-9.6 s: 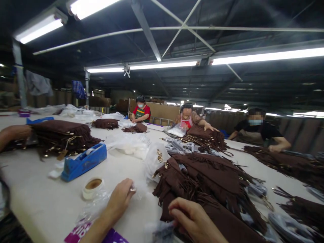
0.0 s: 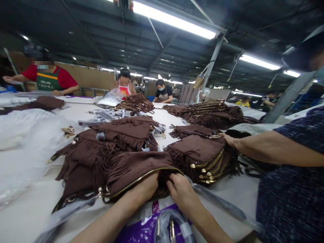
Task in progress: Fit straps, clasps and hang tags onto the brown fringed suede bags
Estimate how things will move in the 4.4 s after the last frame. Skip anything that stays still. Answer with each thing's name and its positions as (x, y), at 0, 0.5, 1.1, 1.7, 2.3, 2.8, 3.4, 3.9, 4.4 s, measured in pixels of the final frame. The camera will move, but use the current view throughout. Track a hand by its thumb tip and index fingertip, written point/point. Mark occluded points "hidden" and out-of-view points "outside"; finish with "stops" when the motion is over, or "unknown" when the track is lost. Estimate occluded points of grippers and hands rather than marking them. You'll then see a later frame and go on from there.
brown fringed suede bag: (141, 173) (131, 173) (133, 171) (131, 173) (133, 173) stops
left hand: (157, 173)/(167, 168) (170, 176)/(166, 179) (171, 176)/(164, 179) (172, 182)/(167, 184) (172, 182)/(167, 186) (170, 175)/(166, 178) (172, 182)/(171, 182) (170, 184)/(170, 182) (168, 185)/(169, 184)
right hand: (170, 181)/(163, 182) (165, 153)/(161, 153) (175, 169)/(169, 167) (174, 173)/(171, 169) (179, 175)/(174, 172) (179, 180)/(172, 178) (177, 182)/(173, 183) (176, 181)/(173, 183) (173, 181)/(171, 184)

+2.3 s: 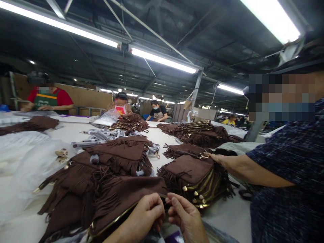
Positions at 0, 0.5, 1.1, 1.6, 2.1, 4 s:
brown fringed suede bag: (128, 199) (129, 198) (130, 201) (128, 201) (128, 200) (138, 209)
left hand: (166, 208)/(161, 213) (163, 200)/(160, 204) (166, 208)/(165, 208) (163, 211)/(164, 209) (162, 212)/(163, 210) (86, 230)/outside
right hand: (172, 200)/(168, 196) (172, 205)/(167, 203) (171, 207)/(168, 210) (169, 206)/(167, 210) (167, 206)/(165, 212) (152, 236)/(139, 238)

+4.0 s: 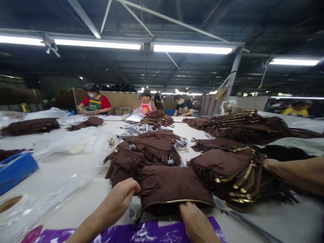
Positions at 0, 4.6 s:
left hand: (138, 191)/(141, 200) (111, 166)/(116, 158)

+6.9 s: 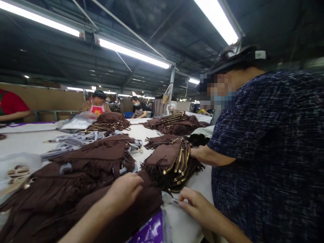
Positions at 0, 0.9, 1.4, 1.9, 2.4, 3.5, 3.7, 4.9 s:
brown fringed suede bag: (124, 215) (124, 215) (124, 215) (124, 215) (124, 215) (122, 206) (122, 205) (122, 209)
brown paper hang tag: hidden (205, 230) (206, 231) (214, 226) (208, 214) (201, 208) (200, 208) hidden
right hand: (181, 204)/(182, 209) (175, 195)/(174, 201) (181, 208)/(182, 213) (187, 206)/(189, 211) (184, 196)/(186, 202) (169, 191)/(169, 202) (167, 190)/(167, 201) (164, 189)/(165, 200)

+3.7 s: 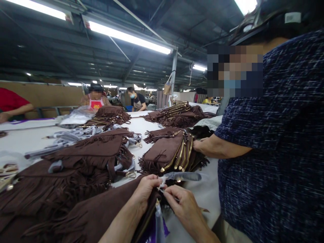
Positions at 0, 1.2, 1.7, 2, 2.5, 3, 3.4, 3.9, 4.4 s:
brown fringed suede bag: (109, 213) (106, 220) (103, 222) stops
brown paper hang tag: (204, 213) hidden hidden hidden hidden hidden hidden (175, 207) (163, 190)
left hand: (164, 182)/(158, 183) (160, 193)/(161, 194) (149, 181)/(150, 187) (149, 177)/(149, 185) (162, 190)/(161, 193) (165, 188)/(159, 197) (161, 188)/(158, 195) (158, 186)/(157, 191) (154, 190)/(154, 188)
right hand: (165, 191)/(165, 203) (161, 190)/(163, 201) (167, 191)/(165, 193) (158, 186)/(157, 194) (160, 182)/(163, 193) (162, 181)/(165, 191) (163, 185)/(164, 191) (180, 209)/(163, 202) (166, 187)/(164, 192)

